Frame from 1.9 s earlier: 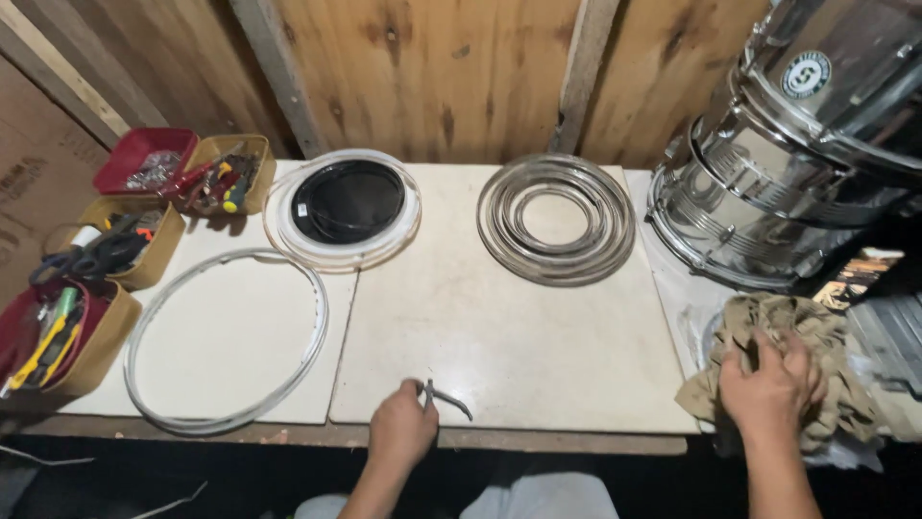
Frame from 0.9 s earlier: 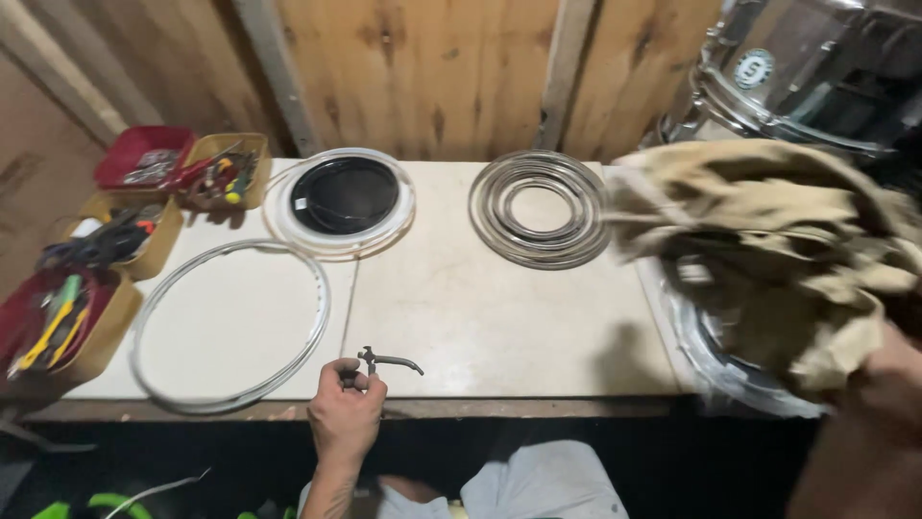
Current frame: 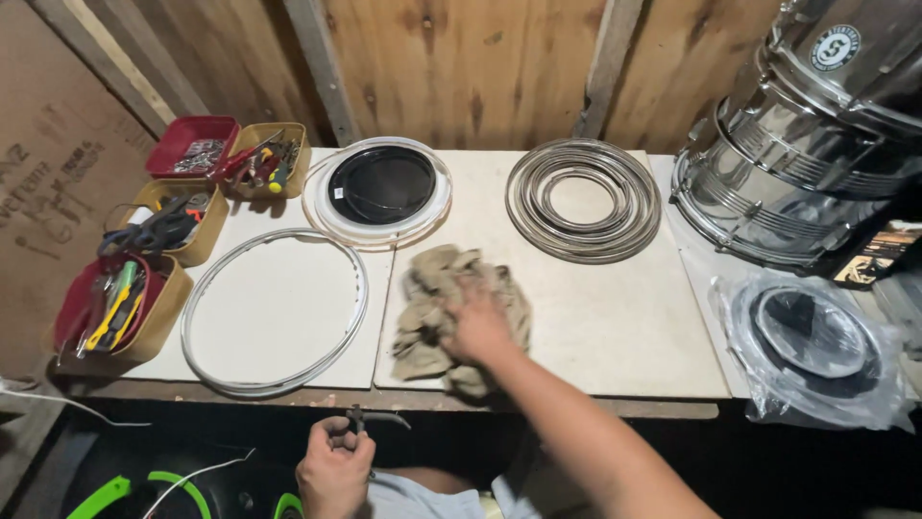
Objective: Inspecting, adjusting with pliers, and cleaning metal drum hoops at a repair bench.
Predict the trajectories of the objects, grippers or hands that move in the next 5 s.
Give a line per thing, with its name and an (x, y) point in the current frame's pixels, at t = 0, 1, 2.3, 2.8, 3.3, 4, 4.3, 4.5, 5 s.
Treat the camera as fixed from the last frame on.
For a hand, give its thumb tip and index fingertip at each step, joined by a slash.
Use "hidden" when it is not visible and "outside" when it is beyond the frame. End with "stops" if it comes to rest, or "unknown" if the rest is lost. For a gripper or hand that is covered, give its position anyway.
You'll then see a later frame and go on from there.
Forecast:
small metal pliers: (363, 420) (437, 356) (444, 337) stops
khaki cleaning rag: (458, 317) hidden (818, 360) stops
left hand: (363, 438)/(346, 428) (434, 367)/(421, 358) (424, 332)/(415, 330) (418, 338)/(413, 331) stops

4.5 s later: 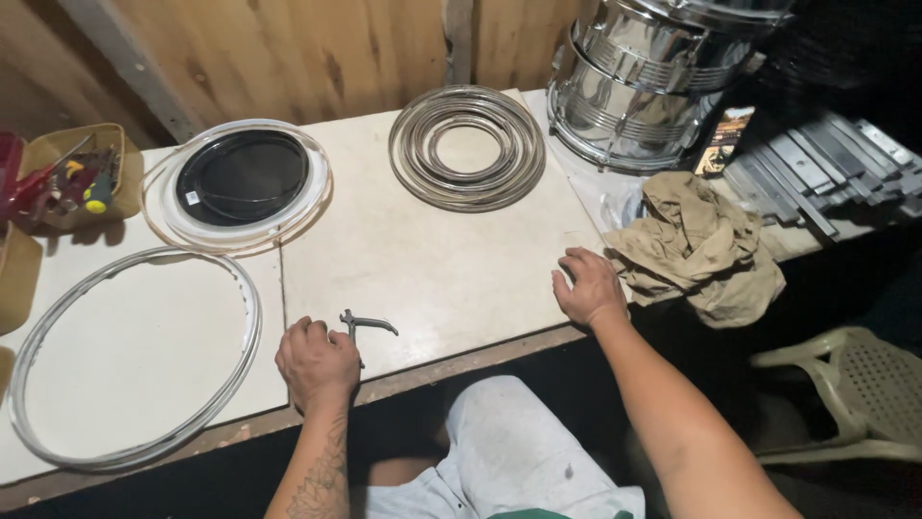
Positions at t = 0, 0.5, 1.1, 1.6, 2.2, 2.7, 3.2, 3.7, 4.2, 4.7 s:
left hand: (334, 336)/(323, 329) (337, 333)/(328, 328) (339, 331)/(330, 328) (341, 331)/(331, 328) (340, 330)/(331, 325) (341, 330)/(331, 325) (340, 330)/(330, 324) (342, 330)/(331, 323) (341, 325)/(327, 311) (332, 329)/(320, 310)
right hand: (552, 274)/(560, 262) (557, 272)/(564, 261) (559, 273)/(567, 261) (561, 272)/(568, 260) (560, 272)/(567, 259) (561, 271)/(569, 259) (559, 271)/(567, 258) (559, 272)/(566, 257) (565, 269)/(567, 253) (457, 232)/(445, 208)

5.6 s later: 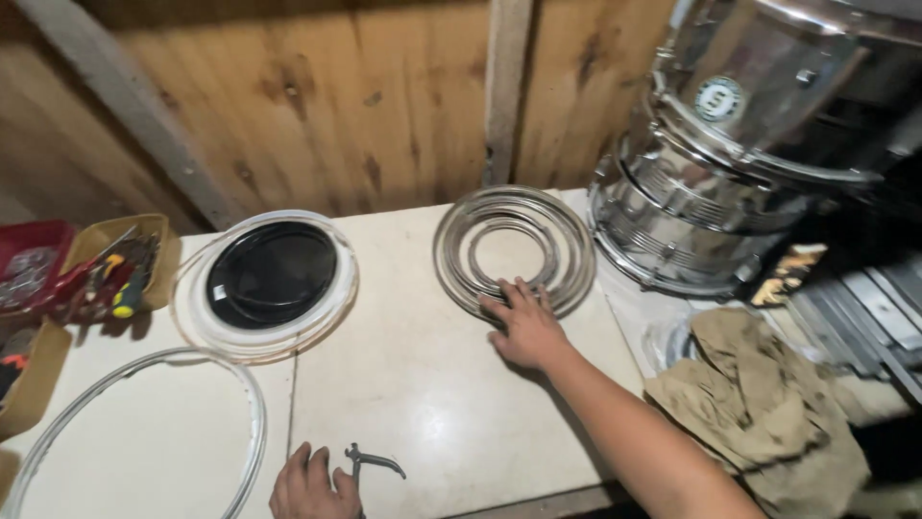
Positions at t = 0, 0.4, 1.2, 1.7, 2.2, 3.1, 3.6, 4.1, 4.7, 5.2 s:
khaki cleaning rag: (752, 408) (767, 402) (610, 377) (411, 383) (491, 426) (618, 435) (463, 431) (477, 401) (515, 454) (540, 420)
left hand: (338, 471)/(323, 448) (333, 467)/(321, 450) (418, 443)/(402, 415) (361, 388)/(330, 369) (388, 453)/(357, 426) (443, 415)/(426, 385) (481, 432)/(437, 367) (456, 363)/(442, 357) (500, 398)/(492, 407) (556, 461)/(538, 409)
right hand: (493, 335)/(481, 298) (644, 385)/(667, 349) (662, 439)/(657, 394) (396, 436)/(385, 370) (503, 478)/(483, 410) (666, 493)/(670, 452) (460, 430)/(465, 379) (506, 448)/(503, 384) (511, 415)/(501, 386) (529, 350)/(533, 348)

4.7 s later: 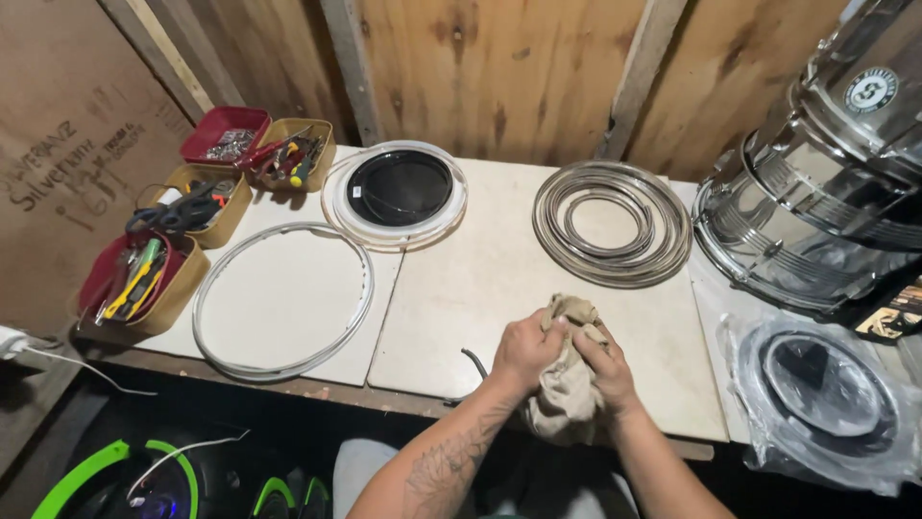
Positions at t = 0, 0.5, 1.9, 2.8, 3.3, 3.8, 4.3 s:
khaki cleaning rag: (568, 368) (605, 336) (808, 383) stops
thin silver drum hoop: (282, 301) (282, 301) (282, 301) (276, 308) (260, 279) (272, 268) (332, 285)
left hand: (567, 319)/(556, 330) (607, 362)/(602, 321) (324, 373)/(314, 357) (283, 382)/(289, 376) (249, 334)/(258, 315) (259, 323)/(271, 305) (315, 332)/(336, 309)
right hand: (573, 332)/(570, 312) (605, 283)/(607, 291) (798, 384)/(840, 356) (624, 373)/(633, 359) (627, 373)/(634, 363) stops

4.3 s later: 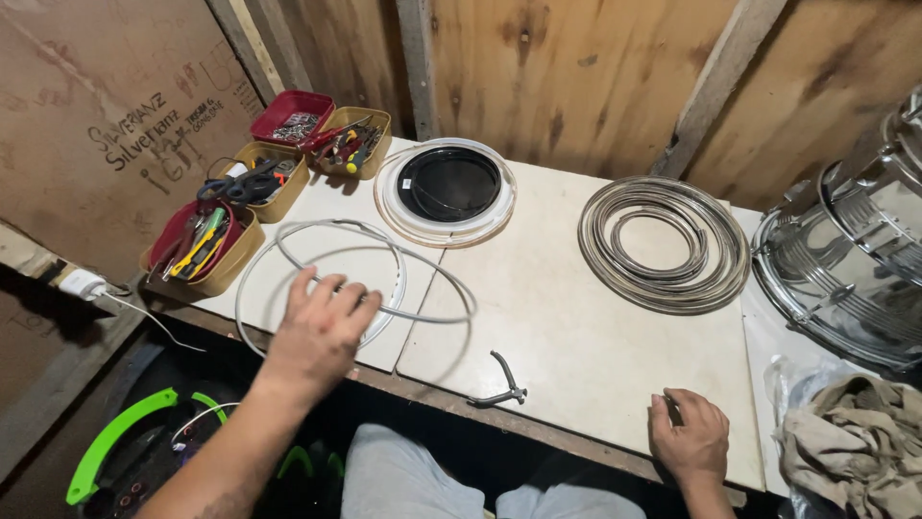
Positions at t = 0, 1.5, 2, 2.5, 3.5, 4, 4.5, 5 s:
small metal pliers: (504, 386) (504, 386) (506, 384) (507, 384) (432, 353) (449, 338) (457, 367) (441, 373)
thin silver drum hoop: (375, 271) (566, 353) (575, 356) (587, 360) (588, 363) (585, 360) stops
left hand: (354, 314)/(375, 295) (475, 410)/(474, 396) (472, 406)/(472, 390) (478, 410)/(480, 398) (422, 362)/(419, 368) (435, 349)/(445, 351) (439, 377)/(455, 376) (436, 390)/(449, 386)
right hand: (657, 401)/(666, 394) (656, 414)/(651, 412) (668, 416)/(667, 415) (691, 415)/(692, 412) (693, 416)/(694, 413) (689, 413)/(687, 412) (688, 412)/(681, 406) (687, 410)/(678, 406)

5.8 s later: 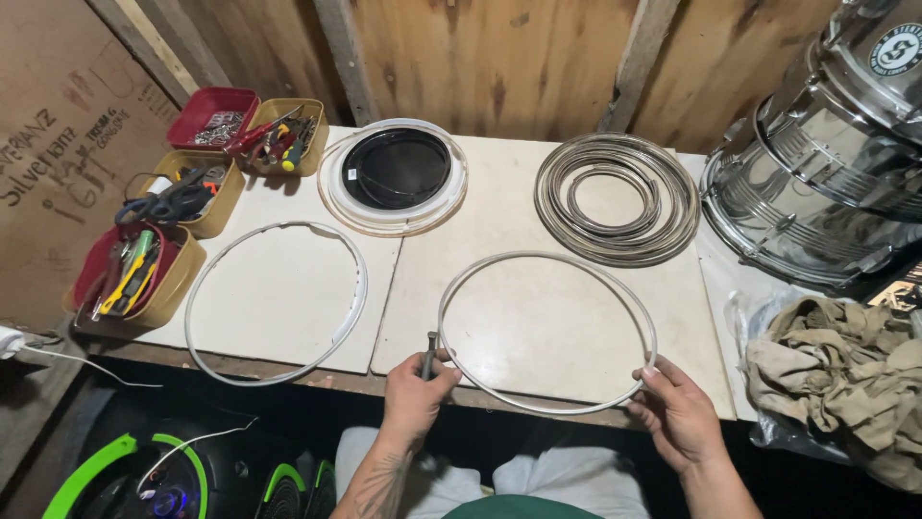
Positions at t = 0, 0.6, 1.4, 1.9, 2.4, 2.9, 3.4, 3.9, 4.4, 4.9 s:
small metal pliers: (429, 355) (401, 333) (402, 335) (420, 339) (439, 345) (442, 349) (448, 350) (448, 350) (429, 345) (396, 349)
thin silver drum hoop: (547, 333) (545, 297) (533, 337) (546, 348) (565, 358) (571, 363) (575, 365) (571, 361) (550, 359) (512, 346)
left hand: (458, 371)/(448, 379) (432, 345)/(420, 355) (433, 346)/(423, 358) (445, 351)/(438, 360) (463, 357)/(462, 357) (469, 361)/(468, 359) (474, 361)/(470, 365) (483, 370)/(463, 380) (463, 361)/(454, 375) (432, 358)/(419, 372)
right hand: (645, 372)/(648, 359) (643, 376)/(654, 343) (643, 375)/(638, 364) (658, 382)/(649, 373) (678, 397)/(669, 387) (691, 400)/(676, 395) (698, 405)/(680, 399) (691, 404)/(669, 408) (664, 407)/(647, 412) (624, 411)/(613, 395)

